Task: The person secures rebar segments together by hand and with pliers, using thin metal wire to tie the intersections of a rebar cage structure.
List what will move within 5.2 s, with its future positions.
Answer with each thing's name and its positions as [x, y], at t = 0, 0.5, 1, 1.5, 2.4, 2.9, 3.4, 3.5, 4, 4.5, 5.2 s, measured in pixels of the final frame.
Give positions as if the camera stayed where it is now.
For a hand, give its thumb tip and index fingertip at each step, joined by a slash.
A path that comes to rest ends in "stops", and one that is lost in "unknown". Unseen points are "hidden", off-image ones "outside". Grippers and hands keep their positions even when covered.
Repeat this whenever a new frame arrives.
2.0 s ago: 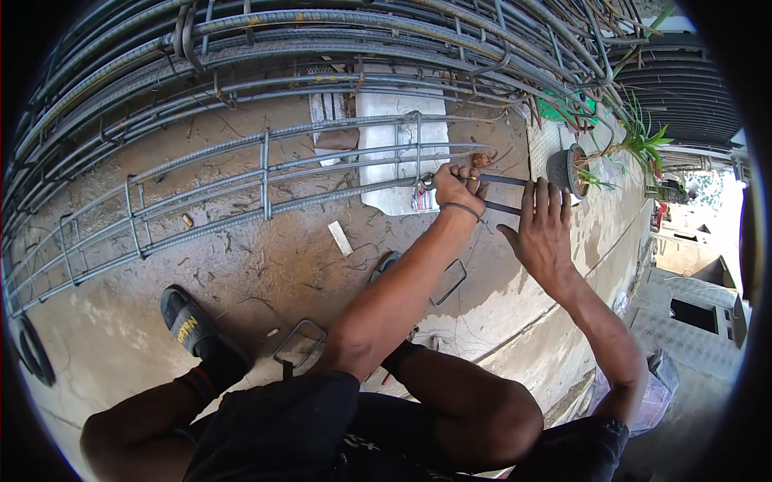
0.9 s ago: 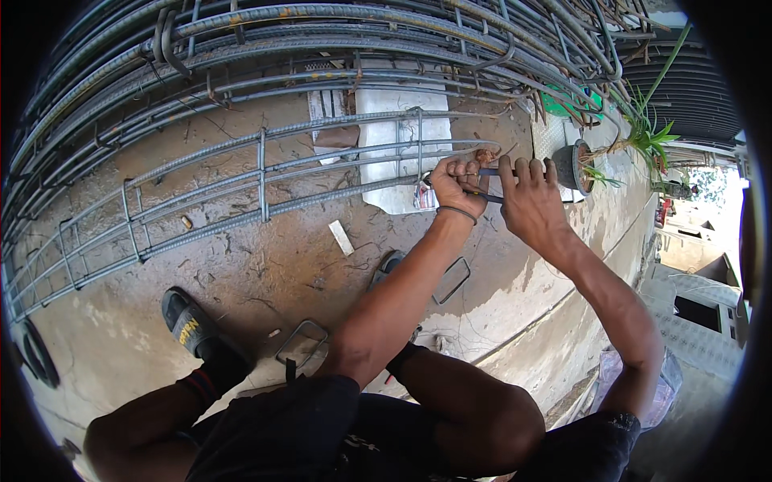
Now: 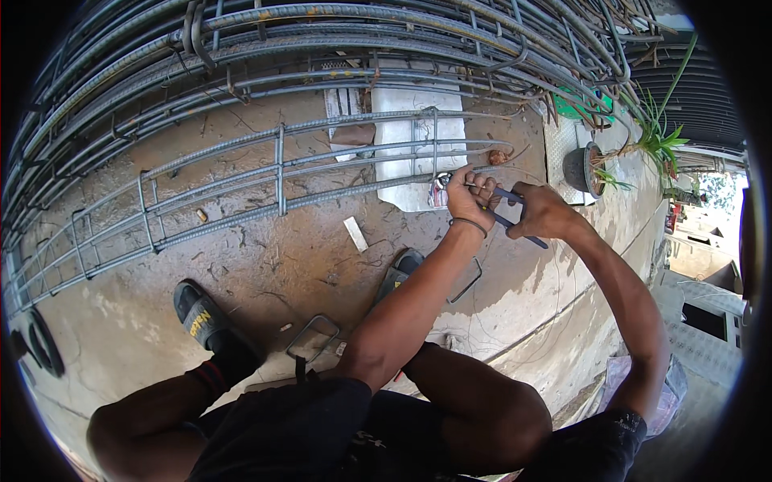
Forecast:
dark-handled tying pliers: [497, 205] [503, 204] [500, 191] [487, 212] [479, 214] [478, 212] [474, 207] [475, 209] [473, 212] [474, 203] [473, 200]
thin metal tie wire: hidden hidden hidden hidden [508, 245] [526, 259] [515, 240] [513, 246] [502, 255] [523, 239] [482, 258]
left hand: [469, 162]/[465, 180] [471, 175]/[479, 188] [469, 162]/[477, 169] [469, 174]/[475, 173] [454, 172]/[463, 179] [452, 172]/[463, 177] [449, 169]/[460, 172] stops
right hand: [516, 226]/[519, 206] [511, 232]/[518, 230] [529, 205]/[532, 191] [505, 255]/[510, 222] [533, 267]/[531, 263] [539, 275]/[534, 279] [515, 271]/[526, 254] [514, 265]/[523, 253] [508, 269]/[510, 275] [529, 259]/[533, 255] [501, 299]/[502, 288]

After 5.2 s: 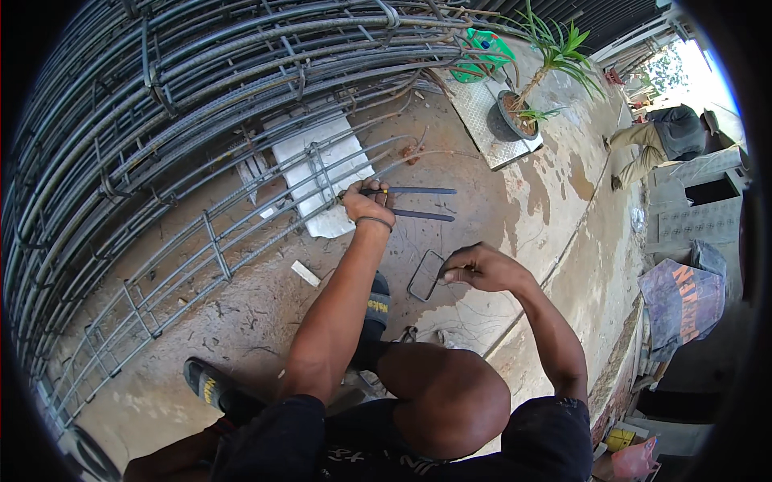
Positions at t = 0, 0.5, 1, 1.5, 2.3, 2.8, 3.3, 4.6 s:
dark-handled tying pliers: [397, 200] [399, 202] [396, 200] [400, 205] [396, 199] [399, 199] [404, 192] [391, 225]
left hand: [362, 183]/[371, 180] [369, 177]/[374, 171] [366, 176]/[370, 169] [375, 178]/[375, 170] [370, 180]/[369, 168] [371, 179]/[369, 170] [374, 175]/[376, 176] [373, 205]/[380, 207]
right hand: [452, 276]/[451, 265] [431, 213]/[426, 191] [430, 214]/[423, 189] [432, 218]/[430, 192] [431, 213]/[427, 186] [431, 208]/[428, 185] [422, 194]/[435, 191] [404, 253]/[409, 261]

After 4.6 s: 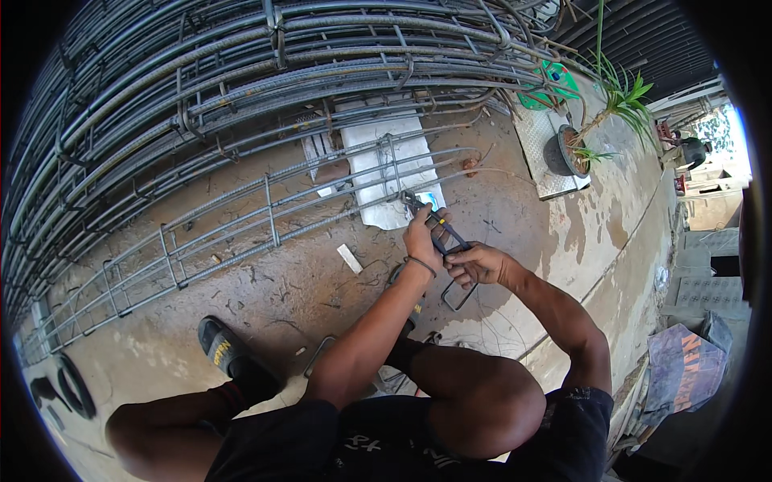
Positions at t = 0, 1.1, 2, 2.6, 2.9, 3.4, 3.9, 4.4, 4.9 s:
dark-handled tying pliers: [439, 228] [423, 237] [463, 235] [466, 249] [446, 259] [443, 278] [440, 297] stops
thin metal tie wire: hidden [388, 217] [372, 232] [361, 265] [317, 250] [508, 251] [435, 292] [414, 282] [385, 279]
left hand: [426, 205]/[431, 209] [406, 204]/[406, 215] [372, 207]/[376, 216] [354, 241]/[360, 247] [298, 239]/[313, 223] [474, 192]/[488, 176] [393, 207]/[406, 196] [386, 231]/[402, 222] [335, 245]/[354, 231]
right hand: [448, 257]/[451, 266] [434, 248]/[430, 245] [472, 264]/[478, 244] [470, 273]/[476, 255] [454, 283]/[458, 272] [500, 290]/[486, 244] [462, 335]/[473, 323] [448, 320]/[450, 309] [402, 296]/[400, 308]

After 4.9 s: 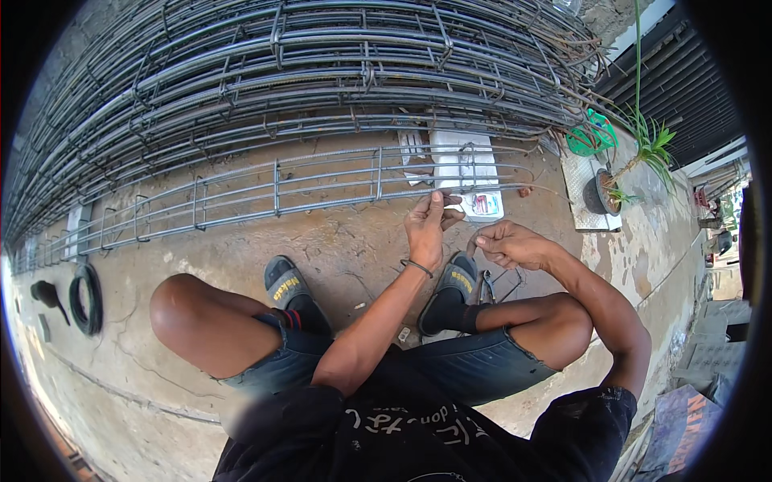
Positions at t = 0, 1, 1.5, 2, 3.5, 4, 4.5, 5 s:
thin metal tie wire: [466, 227] [459, 224] [545, 230] hidden [533, 192] [533, 142] [521, 144] [517, 163]
left hand: [436, 194]/[447, 192] [420, 185]/[437, 195] [442, 177]/[440, 161] [445, 197]/[446, 162] [476, 143]/[471, 126] [522, 127]/[538, 151] [537, 161]/[527, 191] [526, 175]/[507, 190]
right hand: [477, 240]/[472, 253] [481, 239]/[477, 250] [546, 241]/[537, 242] [495, 338]/[489, 335] [543, 191]/[543, 196] [559, 114]/[540, 129] [542, 123]/[531, 123] [529, 166]/[525, 125]

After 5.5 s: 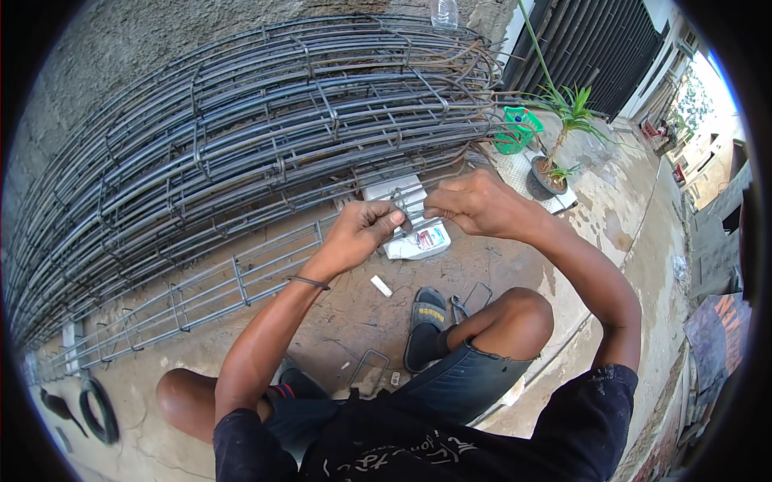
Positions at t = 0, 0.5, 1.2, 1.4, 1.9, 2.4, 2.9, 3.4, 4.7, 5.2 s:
thin metal tie wire: [414, 211] [409, 217] [406, 208] [406, 213] [414, 215] [402, 242] [395, 199] [374, 196] [330, 270] [353, 268]
left hand: [403, 217]/[403, 226] [402, 218]/[400, 239] [394, 219]/[394, 229] [397, 223]/[395, 238] [395, 223]/[397, 240] [371, 245]/[373, 244] [367, 205]/[360, 226] [376, 205]/[393, 211] [321, 276]/[325, 277] [338, 260]/[340, 268]
right hand: [433, 218]/[432, 198] [445, 210]/[439, 174] [450, 243]/[422, 188] [454, 237]/[426, 200] [455, 216]/[446, 196] [446, 262]/[445, 252] [436, 199]/[433, 183] [380, 183]/[370, 182] [335, 259]/[344, 258] [351, 270]/[350, 273]

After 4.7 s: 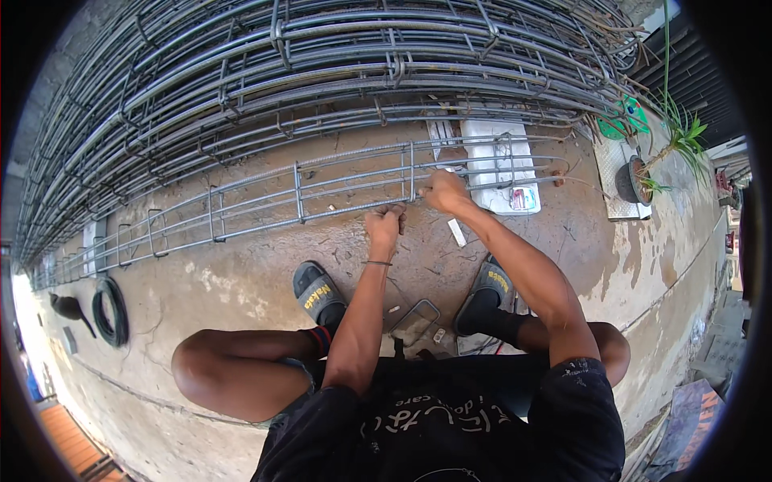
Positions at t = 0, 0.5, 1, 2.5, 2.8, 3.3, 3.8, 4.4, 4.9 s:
dark-handled tying pliers: [522, 289] [522, 289] [522, 289] [522, 289] [522, 289] [522, 289] [522, 296] [529, 232] [454, 200]
thin metal tie wire: [410, 201] [436, 206] [415, 217] [428, 208] [418, 212] [428, 207] [437, 212] [435, 217] [431, 219]
left hand: [399, 205]/[402, 208] [422, 192]/[421, 202] [429, 194]/[431, 204] [456, 206]/[452, 198] [407, 204]/[417, 208] [418, 193]/[428, 196] [432, 202]/[434, 199] [441, 218]/[437, 212] [433, 211]/[438, 213]
right hand: [419, 191]/[429, 192] [433, 209]/[431, 211] [416, 223]/[420, 221] [429, 213]/[426, 214] [428, 197]/[421, 197] [530, 260]/[536, 261] [514, 311]/[522, 310] [556, 253]/[544, 229] [488, 212]/[477, 188]

